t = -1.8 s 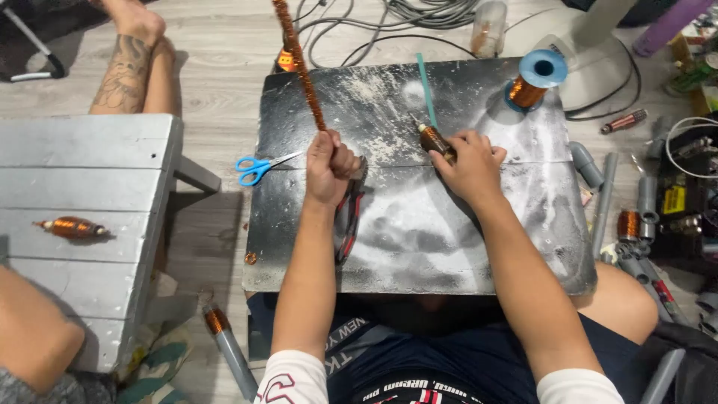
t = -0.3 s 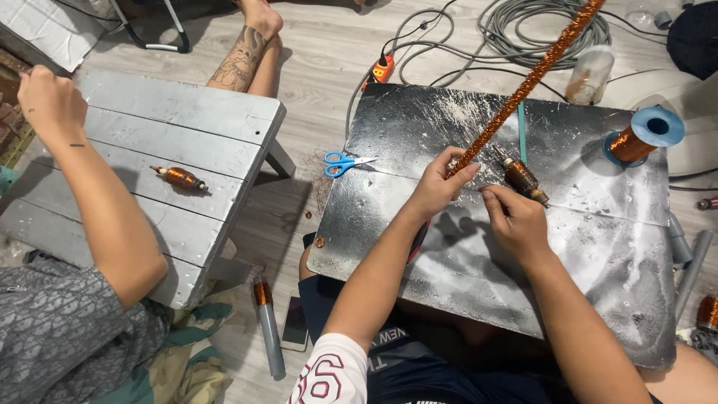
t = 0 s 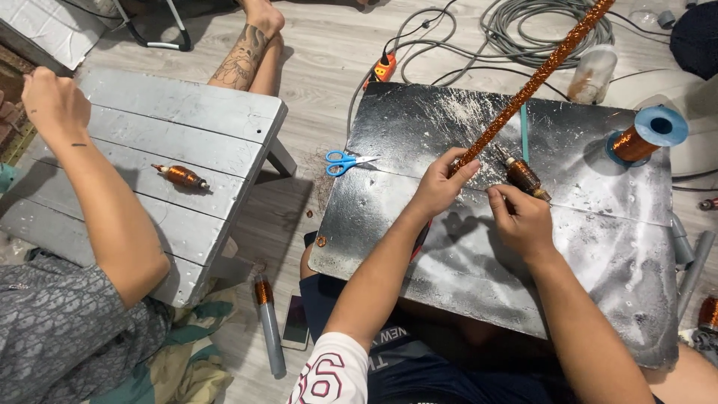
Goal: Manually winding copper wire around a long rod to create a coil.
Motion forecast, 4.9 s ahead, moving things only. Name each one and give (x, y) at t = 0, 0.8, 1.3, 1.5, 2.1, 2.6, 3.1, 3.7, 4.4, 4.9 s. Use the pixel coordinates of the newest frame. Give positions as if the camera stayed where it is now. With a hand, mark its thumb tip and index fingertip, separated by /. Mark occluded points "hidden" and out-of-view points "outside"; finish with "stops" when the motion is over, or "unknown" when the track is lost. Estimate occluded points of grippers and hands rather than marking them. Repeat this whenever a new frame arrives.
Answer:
long rod wound with copper wire: (535, 82) (530, 108) (491, 107) (486, 111) (458, 113) (491, 120) (508, 104) (496, 103) (495, 104) (468, 110)
left hand: (477, 163)/(478, 159) (476, 167)/(472, 159) (467, 161)/(479, 168) (479, 173)/(479, 171) (451, 152)/(475, 148) (471, 166)/(485, 159) (475, 168)/(481, 166) (477, 170)/(461, 147) (471, 172)/(461, 159) (462, 159)/(472, 155)

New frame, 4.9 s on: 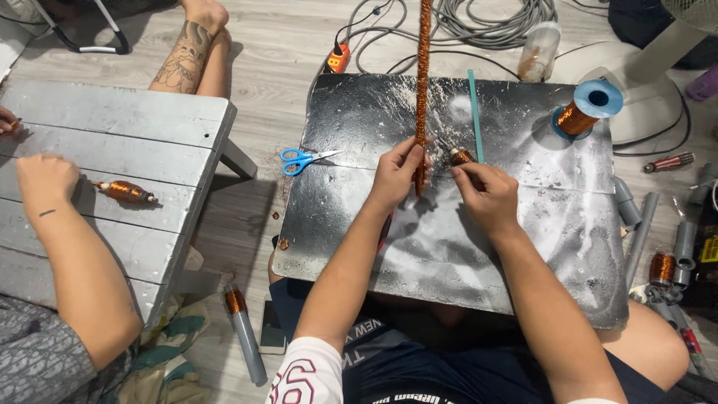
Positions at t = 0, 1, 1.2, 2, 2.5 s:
long rod wound with copper wire: (422, 94) (436, 86) (441, 87) (410, 89) (418, 93)
left hand: (421, 144)/(430, 140) (423, 151)/(431, 145) (423, 153)/(431, 146) (407, 150)/(409, 143) (411, 156)/(410, 148)

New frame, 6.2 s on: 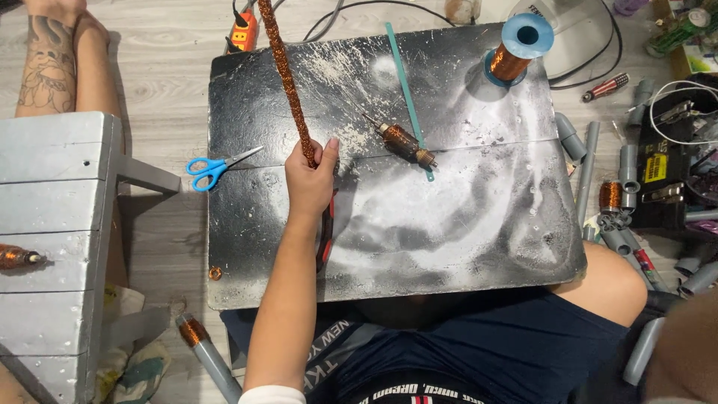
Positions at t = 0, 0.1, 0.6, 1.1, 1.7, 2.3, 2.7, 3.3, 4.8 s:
long rod wound with copper wire: (287, 81) (288, 81) (283, 78) (323, 95) (336, 91) (360, 99) (345, 101) (330, 102) (355, 122)
left hand: (331, 138)/(320, 164) (333, 140)/(321, 164) (342, 145)/(324, 167) (319, 139)/(342, 121) (361, 157)/(336, 125) (345, 144)/(359, 136) (351, 149)/(371, 140) (356, 157)/(349, 150) (349, 145)/(365, 137)

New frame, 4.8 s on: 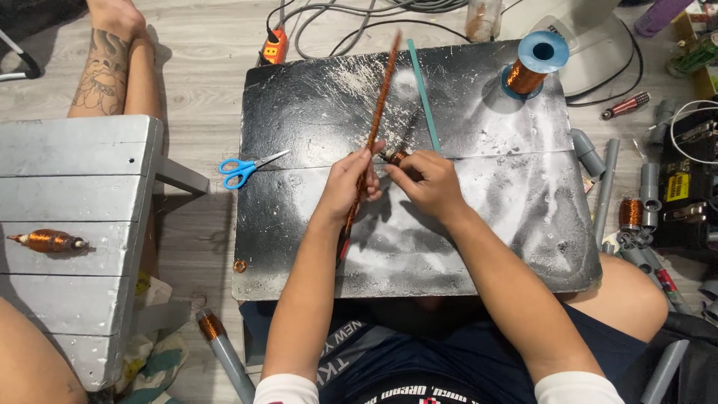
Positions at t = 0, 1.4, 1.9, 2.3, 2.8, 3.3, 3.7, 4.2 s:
long rod wound with copper wire: (374, 130) (381, 128) (379, 130) (370, 130) (381, 136) (387, 132) (384, 141) (370, 141)
left hand: (368, 151)/(383, 144) (371, 152)/(383, 145) (366, 151)/(370, 152) (362, 148)/(376, 155) (378, 157)/(374, 151) (371, 150)/(385, 148) (378, 153)/(377, 152) (371, 150)/(378, 149)
right hand: (389, 167)/(401, 174) (389, 164)/(395, 166) (393, 158)/(399, 163) (394, 156)/(400, 161) (397, 154)/(402, 159) (392, 156)/(396, 158) (388, 161)/(401, 164) (399, 156)/(408, 166)

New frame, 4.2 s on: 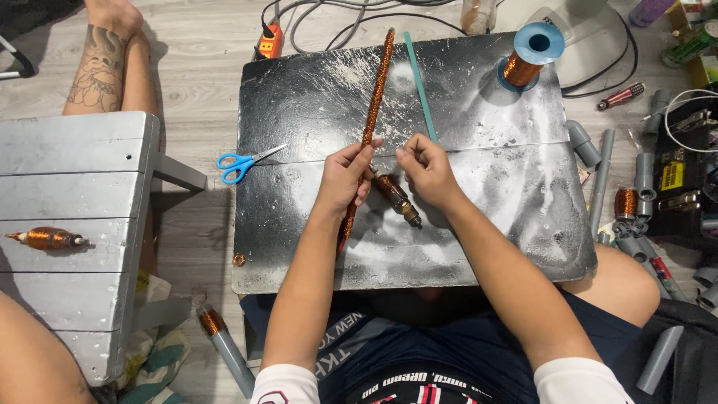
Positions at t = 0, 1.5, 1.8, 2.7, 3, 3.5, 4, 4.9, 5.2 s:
long rod wound with copper wire: (367, 137) (373, 152) (373, 149) (346, 152) (329, 148) (319, 150) (314, 148) stops
small spindle bobbin of dark copper wire: (393, 192) (393, 192) (393, 192) (393, 192) (393, 192) (368, 191) (383, 169) (392, 156) (398, 149)
left hand: (368, 146)/(375, 144) (383, 158)/(376, 142) (372, 146)/(384, 150) (354, 144)/(351, 160) (334, 140)/(328, 162) (319, 140)/(317, 163) (313, 143)/(314, 162) stops
right hand: (396, 152)/(405, 161) (383, 155)/(387, 154) (384, 154)/(387, 151) (385, 177)/(372, 173) (367, 202)/(368, 172) (367, 213)/(368, 163) (384, 188)/(394, 163) (395, 172)/(403, 154) (402, 162)/(413, 144)

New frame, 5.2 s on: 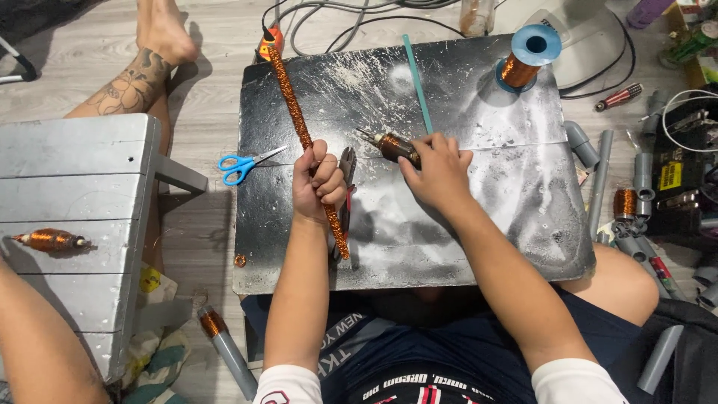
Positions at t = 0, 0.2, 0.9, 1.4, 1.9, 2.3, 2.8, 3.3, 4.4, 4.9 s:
long rod wound with copper wire: (309, 149) (311, 149) (315, 152) (340, 153) (359, 153) (359, 161) (373, 147) (370, 154) (371, 150) (367, 136)
left hand: (309, 147)/(309, 164) (310, 147)/(310, 164) (315, 146)/(313, 162) (348, 144)/(341, 163) (360, 141)/(385, 140) (370, 141)/(372, 135) (384, 125)/(390, 121) (387, 137)/(389, 122) (377, 130)/(390, 124) (375, 122)/(393, 123)
right hand: (401, 163)/(412, 145) (402, 166)/(411, 146) (404, 154)/(414, 137) (396, 158)/(409, 127) (392, 155)/(392, 162) (392, 151)/(390, 152) (404, 155)/(401, 153) (406, 137)/(405, 137) (410, 148)/(410, 146) (416, 134)/(419, 131)

